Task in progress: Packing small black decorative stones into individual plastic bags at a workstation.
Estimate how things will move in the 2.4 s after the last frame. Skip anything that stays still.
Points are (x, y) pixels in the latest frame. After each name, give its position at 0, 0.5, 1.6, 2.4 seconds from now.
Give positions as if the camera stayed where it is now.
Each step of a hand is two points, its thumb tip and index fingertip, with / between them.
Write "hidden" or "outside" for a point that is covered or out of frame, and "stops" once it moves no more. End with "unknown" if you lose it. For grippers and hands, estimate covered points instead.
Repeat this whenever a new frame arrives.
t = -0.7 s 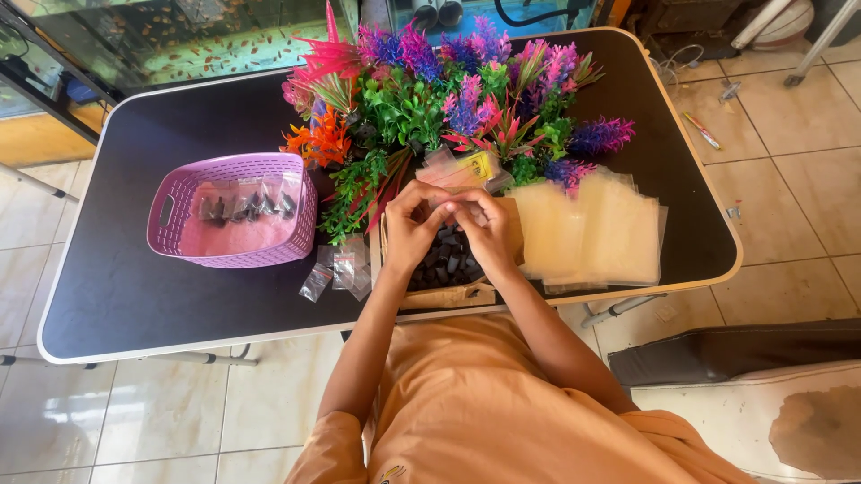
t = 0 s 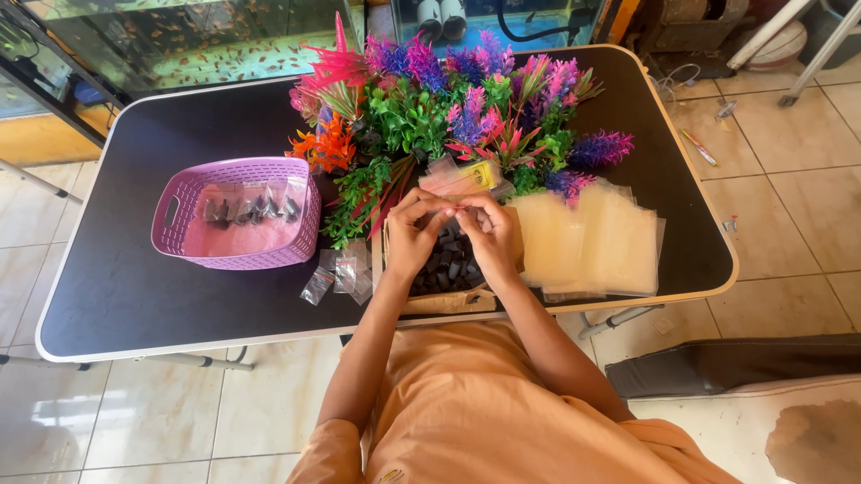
small clear plastic bag: (451, 206) (450, 206) (428, 208) (429, 212)
left hand: (456, 209)/(457, 204) (456, 210)/(454, 207) (424, 195)/(428, 189) (441, 202)/(441, 198)
right hand: (456, 212)/(457, 206) (456, 212)/(457, 203) (425, 230)/(429, 219) (415, 258)/(421, 250)

